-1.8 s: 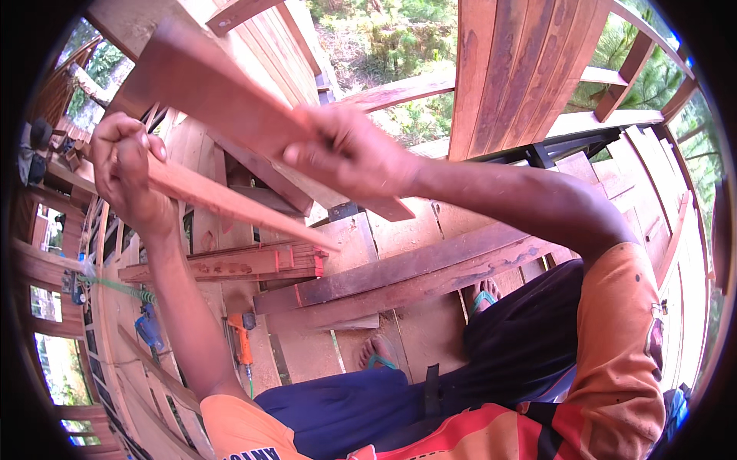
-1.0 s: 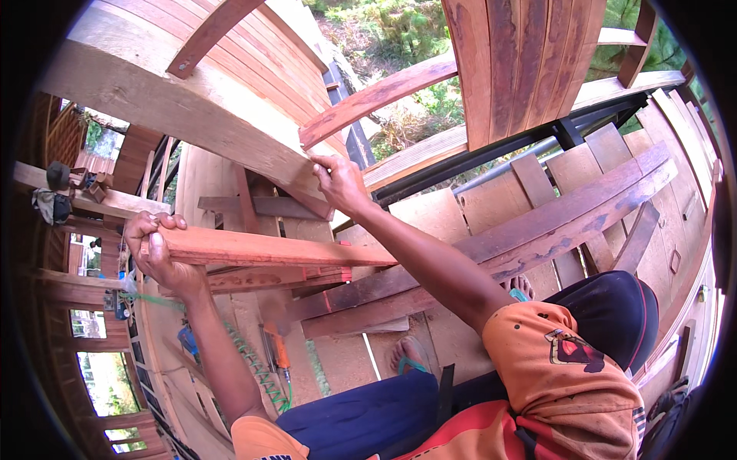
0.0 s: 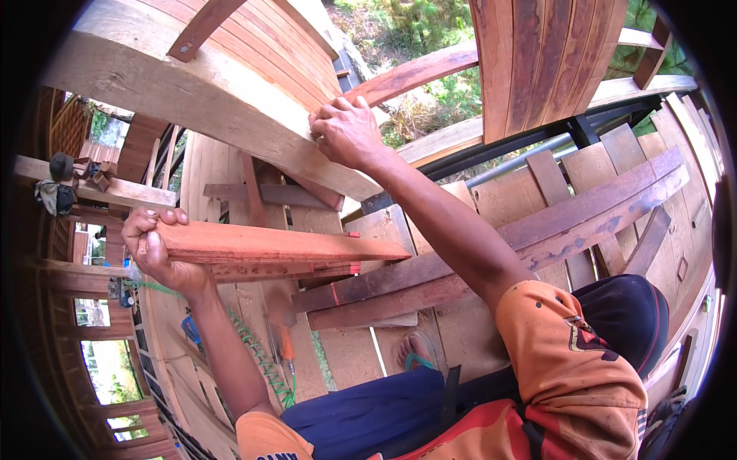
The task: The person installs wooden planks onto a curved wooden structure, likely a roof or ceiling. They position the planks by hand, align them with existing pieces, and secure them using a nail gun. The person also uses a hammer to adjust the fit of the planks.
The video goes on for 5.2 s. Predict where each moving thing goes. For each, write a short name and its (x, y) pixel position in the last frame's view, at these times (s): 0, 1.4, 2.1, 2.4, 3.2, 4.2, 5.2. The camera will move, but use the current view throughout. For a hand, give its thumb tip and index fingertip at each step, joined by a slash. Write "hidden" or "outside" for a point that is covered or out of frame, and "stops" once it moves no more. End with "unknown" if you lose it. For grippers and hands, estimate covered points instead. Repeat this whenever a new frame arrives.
left hand: (156, 237)/(150, 220) (153, 237)/(152, 221) (153, 234)/(151, 217) (155, 236)/(152, 219) (157, 224)/(154, 207) stops
right hand: (324, 138)/(322, 131) (324, 134)/(321, 134) (323, 124)/(324, 119) (323, 129)/(324, 126) (327, 123)/(327, 121) (320, 131)/(321, 119) (320, 129)/(320, 119)

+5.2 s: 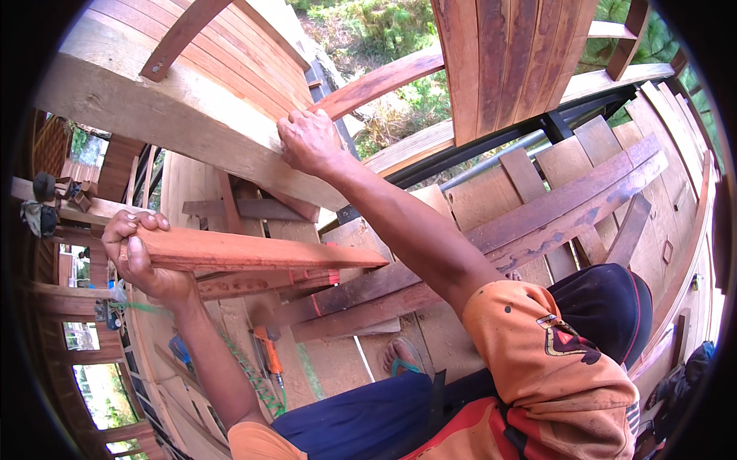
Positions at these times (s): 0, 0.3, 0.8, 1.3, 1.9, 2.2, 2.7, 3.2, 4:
short dark reddish-brown plank: (253, 247) (254, 248) (253, 249) (251, 249) (245, 250) (234, 249) (227, 233) (307, 134) (272, 109)
short reddish plank: (253, 259) (254, 259) (253, 261) (252, 260) (246, 262) (235, 260) (225, 243) (286, 143) (256, 115)
left hand: (135, 242)/(130, 225) (136, 244)/(131, 229) (138, 243)/(131, 229) (139, 242)/(133, 228) (134, 245)/(127, 234) (132, 245)/(127, 233) (136, 207)/(139, 200) (251, 169)/(221, 155) (245, 65)/(168, 21)
right hand: (291, 143)/(290, 132) (292, 140)/(293, 132) (289, 138)/(292, 130) (293, 132)/(297, 127) (308, 222)/(315, 213) (282, 269)/(281, 238) (283, 265)/(274, 226) (301, 188)/(299, 176) (272, 138)/(271, 118)

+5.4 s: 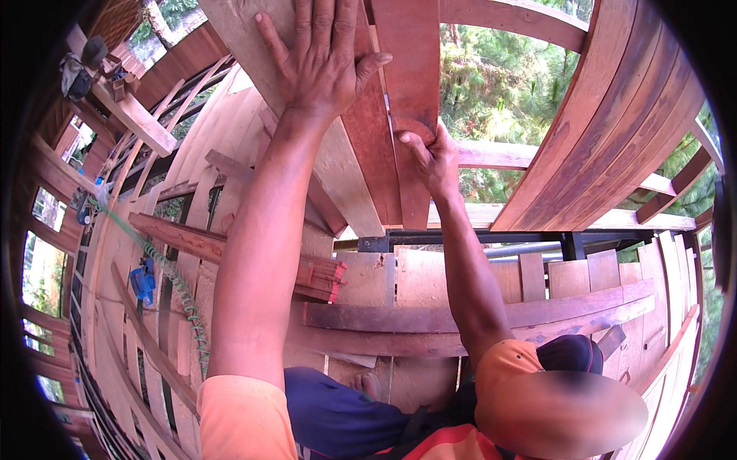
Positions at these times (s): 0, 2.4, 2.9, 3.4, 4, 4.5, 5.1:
short dark reddish-brown plank: (412, 115) hidden (418, 171) (397, 111) (403, 103) (412, 109) (430, 95)
short reddish plank: (368, 127) hidden (382, 173) (345, 107) (352, 100) (366, 109) (380, 95)
short plank with dark stains: hidden outside outside (663, 133) (449, 87) (461, 88) (481, 80)
right hand: (401, 132)/(413, 117) (565, 458)/outside outside (673, 133)/(664, 130) (455, 119)/(460, 115) (447, 137)/(469, 113) (427, 161)/(485, 123)

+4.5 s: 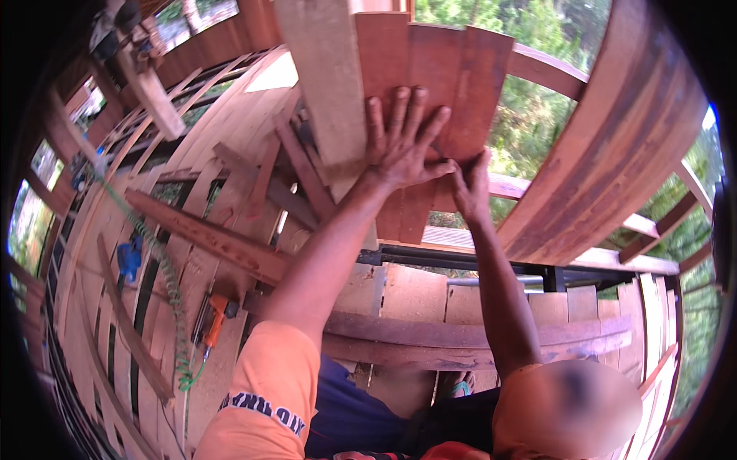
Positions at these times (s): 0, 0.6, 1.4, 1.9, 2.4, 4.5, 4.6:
short dark reddish-brown plank: (426, 132) (443, 123) (465, 119) (493, 108) hidden hidden hidden
short plank with dark stains: (470, 121) (487, 116) (516, 128) (506, 126) hidden hidden hidden
left hand: (455, 166)/(445, 107) (458, 173)/(458, 110) (479, 172)/(475, 109) (448, 177)/(445, 140) (350, 168)/(350, 165) (347, 163)/(346, 156) (348, 162)/(347, 157)
right hand: (451, 163)/(473, 144) (429, 182)/(486, 155) (450, 168)/(513, 163) (424, 168)/(506, 161) (424, 178)/(520, 169) (460, 198)/(530, 187) (460, 198)/(531, 187)

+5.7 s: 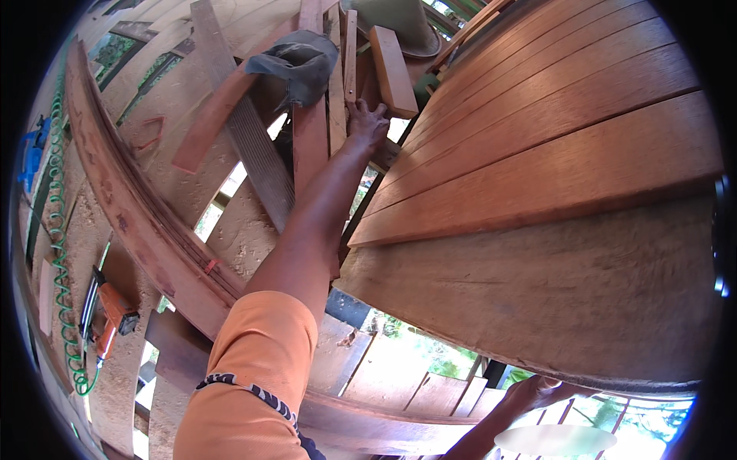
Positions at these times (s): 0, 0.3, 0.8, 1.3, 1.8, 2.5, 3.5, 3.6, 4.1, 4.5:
short dark reddish-brown plank: hidden hidden hidden (628, 341) (599, 311) (610, 294) (596, 276) (606, 275) (639, 273) (643, 286)
short plank with dark stains: hidden hidden hidden (637, 362) (627, 335) (611, 304) (600, 286) (606, 286) (613, 299) (587, 332)
long light reddish plank: (236, 92) (236, 92) (236, 92) (224, 63) (101, 424) hidden hidden hidden (666, 362) (628, 344)
left hand: (381, 127)/(381, 123) (381, 127)/(381, 125) (248, 105)/(227, 92) (176, 114)/(201, 148) unknown
right hand: (549, 374)/(598, 386) (552, 369)/(604, 380) (555, 363)/(609, 373) (538, 345)/(601, 363) (519, 330)/(591, 353) (521, 329)/(591, 340) (505, 320)/(578, 330) (511, 322)/(581, 331) (551, 323)/(596, 335) (568, 343)/(597, 327)

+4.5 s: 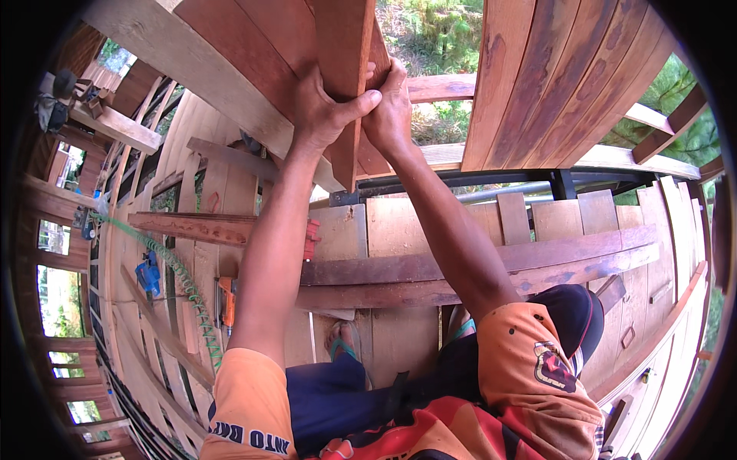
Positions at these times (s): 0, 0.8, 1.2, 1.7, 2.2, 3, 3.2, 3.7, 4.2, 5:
short dark reddish-brown plank: (294, 46) (298, 42) (293, 40) (311, 48) (304, 50) (316, 63) (323, 63) (313, 52) (336, 53) (380, 55)
short plank with dark stains: (375, 69) (383, 56) (373, 50) (359, 42) (355, 44) (361, 47) (368, 43) (364, 33) (378, 24) (423, 31)
long light reddish plank: (346, 46) outside outside outside outside (411, 32) (418, 33) (422, 6) outside outside
left hand: (377, 93)/(365, 64) (386, 78)/(373, 64) (378, 71)/(364, 60) (365, 50)/(369, 65) (363, 51)/(366, 67) (365, 47)/(366, 63) (369, 46)/(370, 57) (367, 49)/(373, 64) (376, 52)/(382, 61) (307, 165)/(292, 166)
right hand: (364, 88)/(390, 58) (382, 82)/(381, 60) (356, 22)/outside (438, 30)/(460, 0) (423, 50)/(434, 18) (385, 84)/(436, 46) (380, 96)/(439, 52) (376, 102)/(460, 63) (382, 95)/(469, 59) (384, 103)/(474, 65)

